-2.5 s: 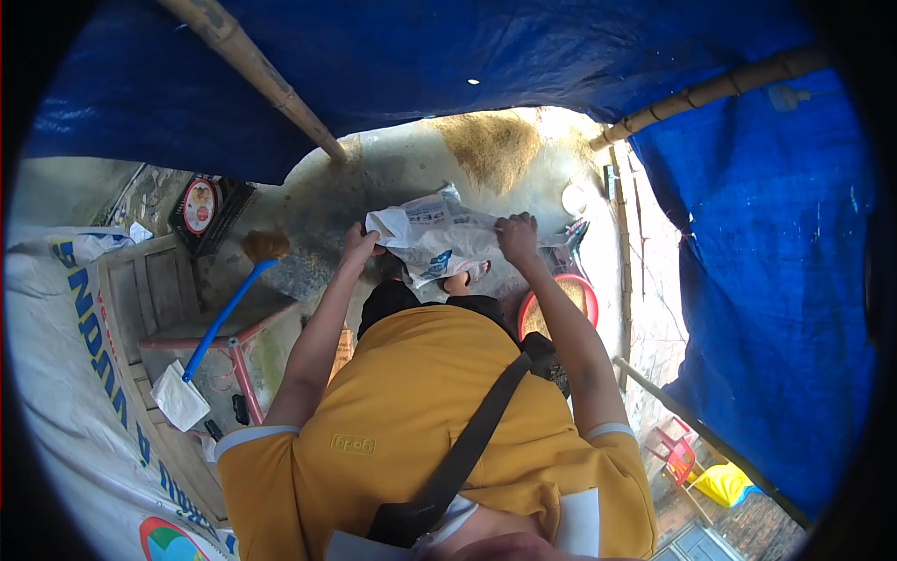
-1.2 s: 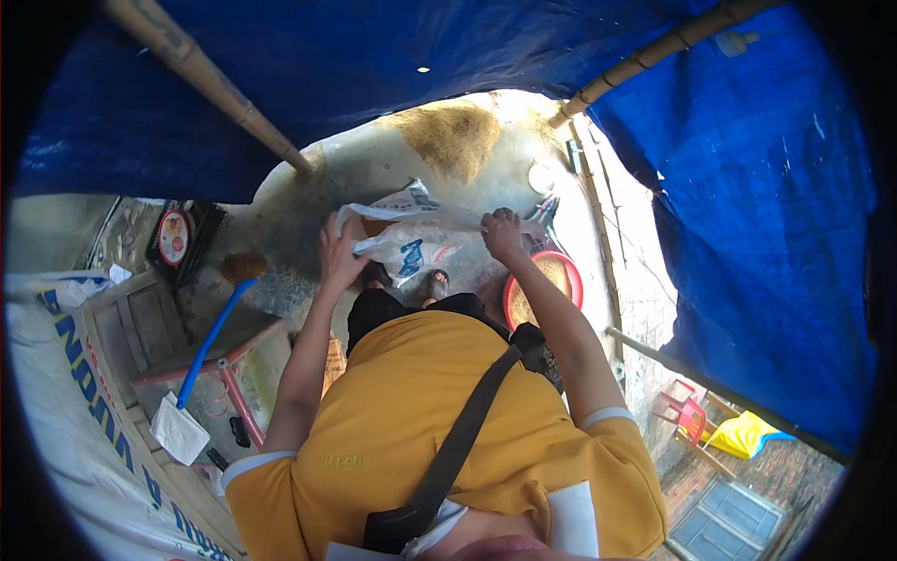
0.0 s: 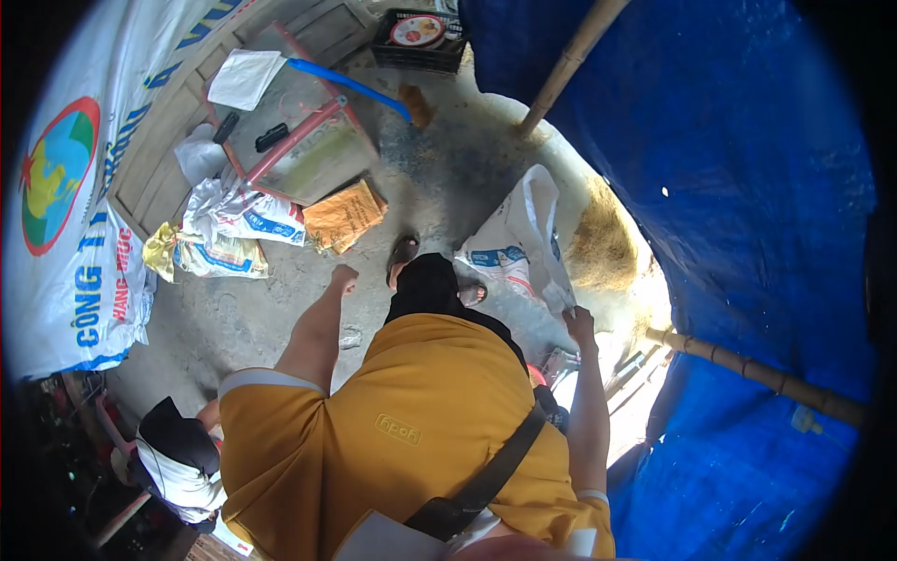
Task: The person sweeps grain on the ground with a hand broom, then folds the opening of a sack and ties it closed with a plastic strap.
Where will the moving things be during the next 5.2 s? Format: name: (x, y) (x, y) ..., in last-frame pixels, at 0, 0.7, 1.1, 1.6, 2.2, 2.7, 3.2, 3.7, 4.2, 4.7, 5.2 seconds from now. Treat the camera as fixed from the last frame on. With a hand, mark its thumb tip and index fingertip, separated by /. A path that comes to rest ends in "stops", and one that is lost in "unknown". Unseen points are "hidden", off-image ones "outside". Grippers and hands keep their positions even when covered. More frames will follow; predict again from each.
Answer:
pink plastic strap: hidden (328, 110) (330, 108) (403, 179) (456, 197) (515, 241) (497, 261) (522, 284) (535, 358) (519, 373) (492, 267)
left hand: (356, 273)/(357, 280) (311, 127)/(318, 112) (315, 126)/(317, 118) (407, 181)/(413, 182) (404, 192)/(412, 188) (399, 185)/(404, 190) (376, 170)/(377, 187) (402, 163)/(390, 174) (446, 258)/(424, 268) (516, 384)/(509, 374) (504, 321)/(515, 319)
right hand: (562, 310)/(572, 315) (421, 241)/(429, 223) (429, 253)/(440, 240) (412, 220)/(440, 180) (536, 216)/(522, 210) (654, 308)/(651, 284) (610, 376)/(622, 373) (595, 360)/(609, 355) (600, 421)/(608, 417) (535, 393)/(541, 370) (501, 323)/(497, 327)

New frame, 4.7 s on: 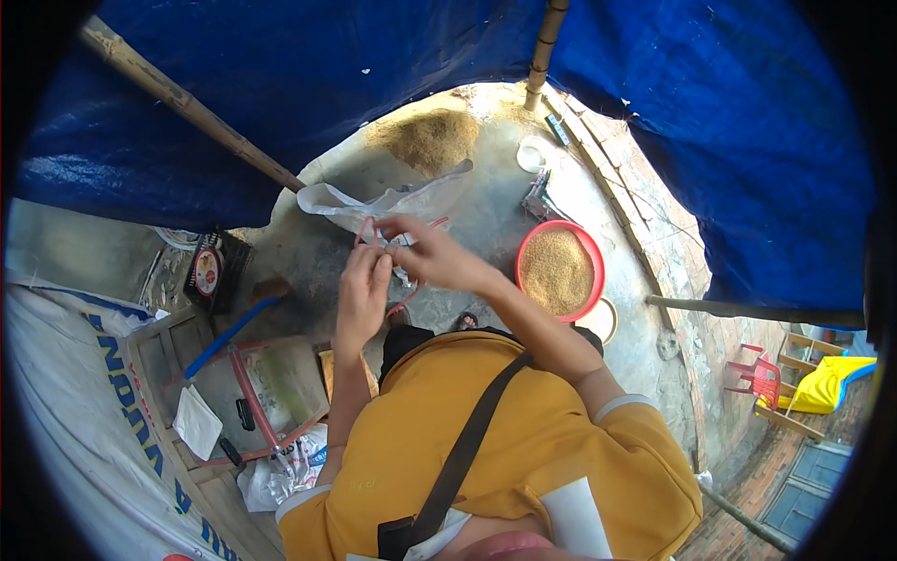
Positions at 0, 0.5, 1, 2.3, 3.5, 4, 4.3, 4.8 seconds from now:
pink plastic strap: (385, 252) (301, 261) (340, 207) (405, 226) (295, 282) (335, 234) (342, 231) (339, 211)
left hand: (386, 258)/(389, 262) (345, 259)/(344, 249) (271, 244)/(278, 240) (427, 221)/(420, 193) (308, 250)/(309, 246) (372, 221)/(372, 193) (372, 217)/(371, 207) (387, 195)/(386, 193)
right hand: (400, 239)/(390, 230) (355, 261)/(368, 265) (438, 186)/(433, 189) (428, 201)/(423, 206) (488, 223)/(485, 219) (400, 239)/(407, 227) (424, 233)/(429, 220) (415, 218)/(409, 200)

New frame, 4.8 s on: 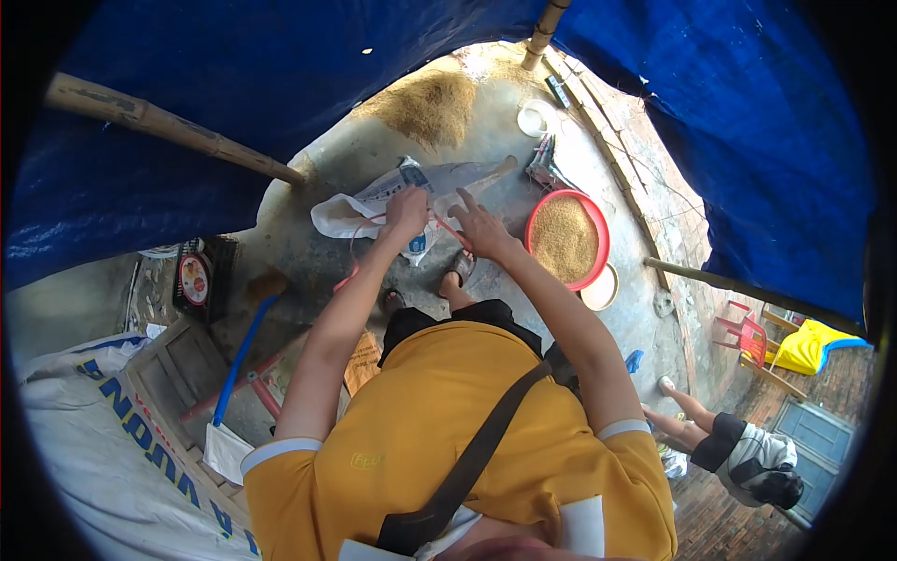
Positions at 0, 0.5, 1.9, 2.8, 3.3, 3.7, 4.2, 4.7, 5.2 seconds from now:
white woven sack with blue print: (397, 196) (407, 187) (419, 175) (399, 193) (384, 223) stops
pink plastic strap: (367, 229) (362, 221) (347, 205) (325, 234) (341, 241) (334, 261) hidden hidden hidden
left hand: (424, 207)/(421, 203) (419, 200)/(416, 202) (396, 159)/(391, 160) (370, 184)/(363, 172) (344, 212)/(337, 203) (336, 235)/(333, 229) unknown
right hand: (463, 235)/(454, 214) (479, 220)/(470, 203) (449, 191)/(442, 156) (433, 190)/(440, 151) (415, 201)/(410, 176) (545, 158)/(355, 178) (576, 232)/(387, 231) (565, 257)/(368, 254) (615, 287)/(428, 276)

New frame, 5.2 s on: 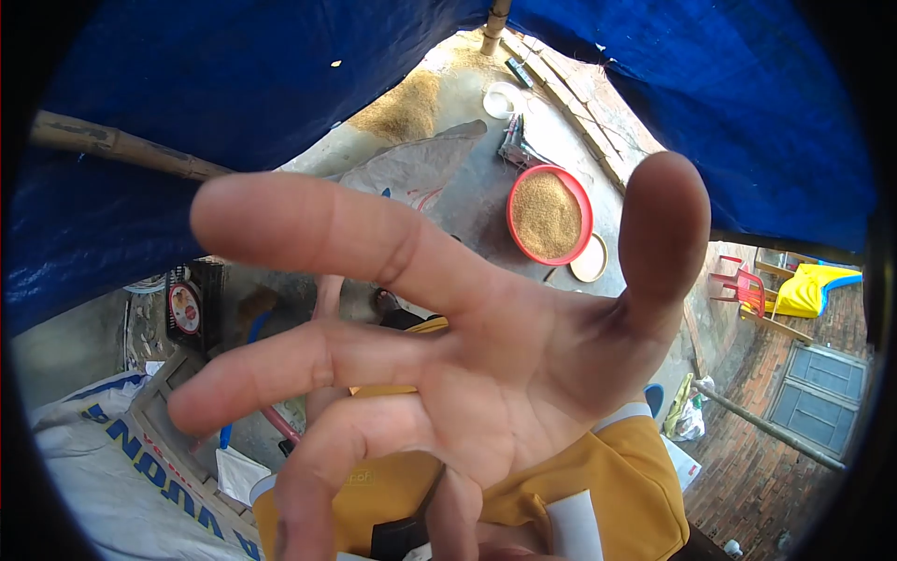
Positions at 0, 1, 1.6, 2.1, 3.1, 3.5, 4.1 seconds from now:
white woven sack with blue print: (413, 171) (413, 171) (402, 129) (407, 130) (401, 130) (370, 133) (354, 145)
pink plastic strap: hidden (369, 187) (384, 195) (346, 221) (369, 216) (359, 204) (335, 215)
right hand: (586, 142)/(385, 156) (468, 152)/(462, 110) (451, 169)/(439, 134) (446, 165)/(444, 155) (449, 161)/(447, 148) (443, 174)/(435, 134) (421, 185)/(425, 183)

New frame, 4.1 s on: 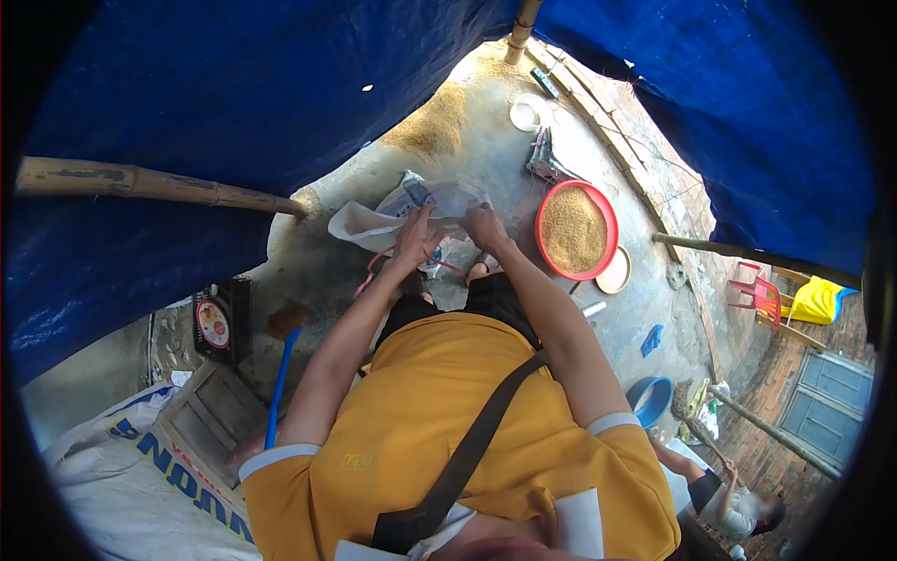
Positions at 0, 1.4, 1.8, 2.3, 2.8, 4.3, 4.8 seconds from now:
white woven sack with blue print: (413, 215) (415, 210) (420, 215) (423, 214) (425, 209) (436, 197) (442, 199)
pink plastic strap: (381, 259) (365, 276) (342, 253) (407, 276) (387, 287) (457, 267) (468, 268)
left hand: (440, 228)/(434, 206) (418, 238)/(413, 211) (402, 229)/(374, 185) (422, 250)/(418, 240) (439, 247)/(432, 223) (442, 215)/(437, 198) (474, 221)/(463, 193)
right hand: (463, 223)/(466, 219) (440, 229)/(449, 223) (443, 232)/(451, 226) (445, 231)/(450, 228) (450, 226)/(448, 221) (470, 218)/(474, 211) (485, 207)/(488, 203)

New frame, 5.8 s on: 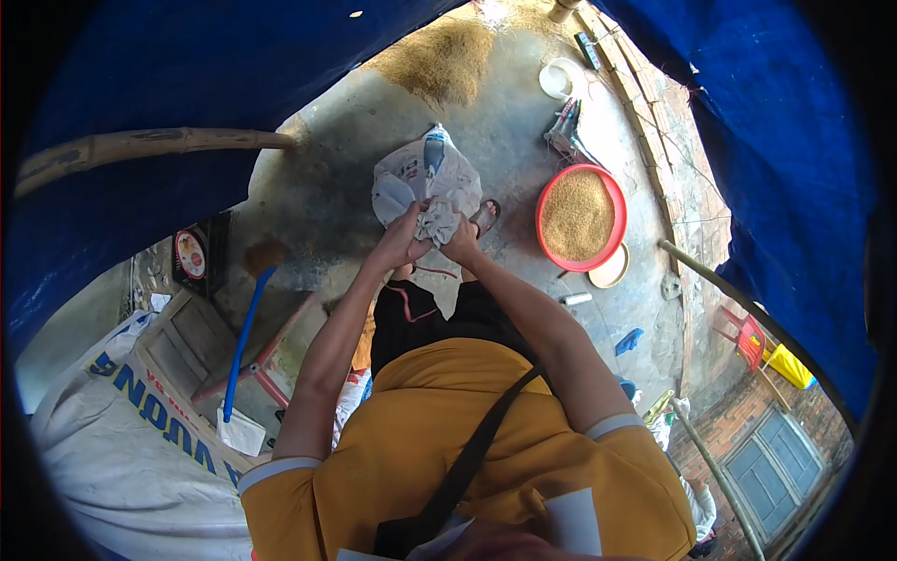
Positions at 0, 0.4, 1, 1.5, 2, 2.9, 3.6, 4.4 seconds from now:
white woven sack with blue print: (428, 192) (425, 188) (428, 186) (432, 190) (437, 179) (450, 178) (436, 180) (434, 179)
pink plastic strap: (408, 302) (394, 283) (425, 247) (365, 238) (444, 220) (445, 204) (424, 206) (473, 224)
left hand: (432, 239)/(427, 208) (397, 218)/(394, 187) (422, 223)/(427, 215) (371, 194)/(376, 200) (454, 188)/(439, 187) (449, 197)/(451, 200) (406, 207)/(405, 210) (468, 218)/(475, 217)
right hand: (426, 234)/(427, 209) (434, 218)/(440, 199) (430, 233)/(438, 206) (446, 232)/(451, 212) (453, 239)/(443, 221) (454, 231)/(445, 209) (442, 206)/(457, 180) (449, 210)/(445, 190)

